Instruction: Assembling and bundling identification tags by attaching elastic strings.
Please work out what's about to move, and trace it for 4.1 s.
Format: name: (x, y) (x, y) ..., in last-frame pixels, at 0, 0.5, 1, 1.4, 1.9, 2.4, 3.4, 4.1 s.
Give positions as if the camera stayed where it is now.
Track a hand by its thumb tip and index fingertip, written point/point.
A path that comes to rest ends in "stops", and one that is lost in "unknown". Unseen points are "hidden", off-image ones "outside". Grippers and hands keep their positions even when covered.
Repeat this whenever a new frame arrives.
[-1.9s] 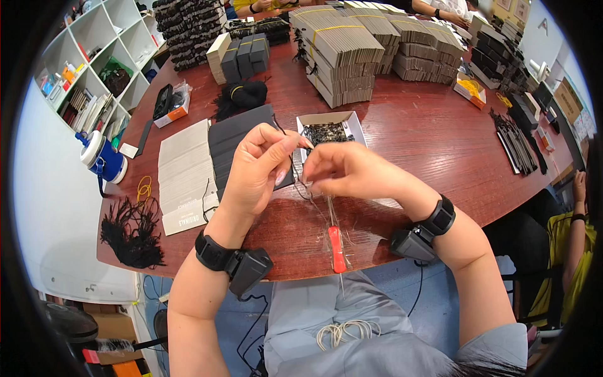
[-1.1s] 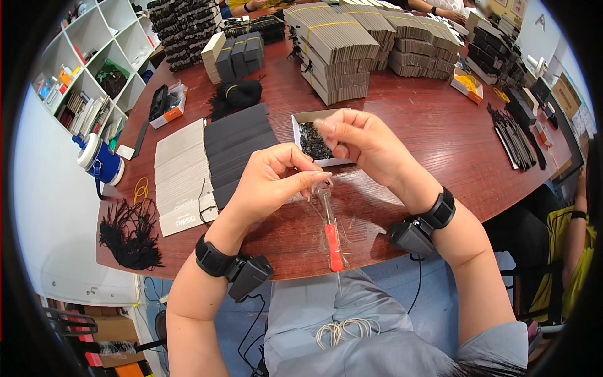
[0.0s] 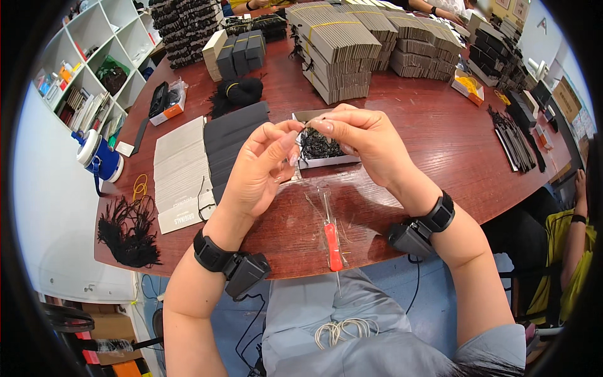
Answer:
black elastic string loop with small safety pin: (300, 137) (307, 148) (313, 156) (316, 162) (307, 146) (302, 147) (301, 149) (314, 159)
left hand: (288, 138)/(286, 140) (293, 142)/(291, 147) (300, 145)/(297, 151) (307, 139)/(307, 149) (312, 154)/(313, 150) (306, 147)/(309, 137) (309, 149)/(312, 146) (308, 157)/(311, 141)
right hand: (322, 126)/(312, 123) (315, 138)/(301, 136) (315, 134)/(302, 135) (314, 133)/(306, 137) (341, 102)/(328, 114) (332, 112)/(321, 108) (337, 107)/(335, 116) (315, 138)/(311, 142)

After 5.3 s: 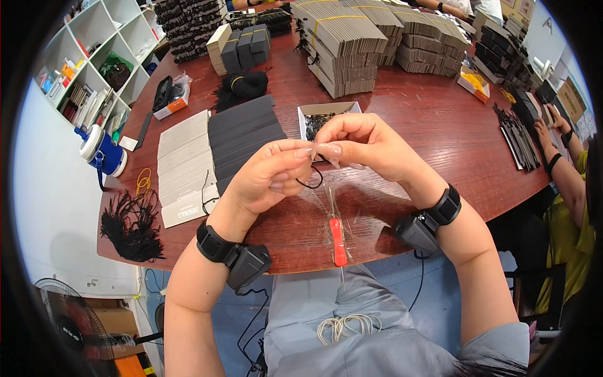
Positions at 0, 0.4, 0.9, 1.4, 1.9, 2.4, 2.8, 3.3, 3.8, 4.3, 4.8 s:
black elastic string loop with small safety pin: (315, 164) (321, 152) (310, 138) (313, 140) (306, 130) (305, 140) (306, 151) (310, 129) (313, 142) (331, 127) (407, 176)
left hand: (305, 149)/(319, 154) (309, 153)/(319, 152) (297, 139)/(303, 128) (300, 146)/(310, 130) (300, 138)/(300, 130) (304, 142)/(315, 123) (304, 159)/(319, 125) (301, 137)/(311, 127) (299, 142)/(307, 141) (297, 140)/(302, 137) (277, 195)/(276, 188)
right hand: (326, 146)/(316, 149) (342, 111)/(315, 138) (324, 126)/(310, 131) (325, 126)/(313, 135) (328, 125)/(321, 124) (334, 117)/(329, 114) (337, 116)/(331, 114) (333, 123)/(324, 106) (331, 143)/(327, 137) (364, 135)/(360, 132) (431, 182)/(427, 163)

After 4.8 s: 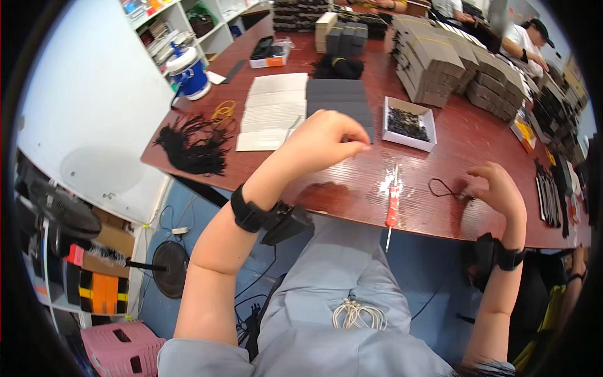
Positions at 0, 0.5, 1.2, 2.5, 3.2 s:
left hand: (361, 149)/(360, 145) (203, 128)/(201, 125) (230, 97)/(236, 100) (367, 86)/(373, 90) (426, 262)/(420, 240)
right hand: (471, 192)/(471, 176) (438, 191)/(446, 179) (442, 190)/(450, 174) (338, 227)/(336, 205) (369, 137)/(368, 123)

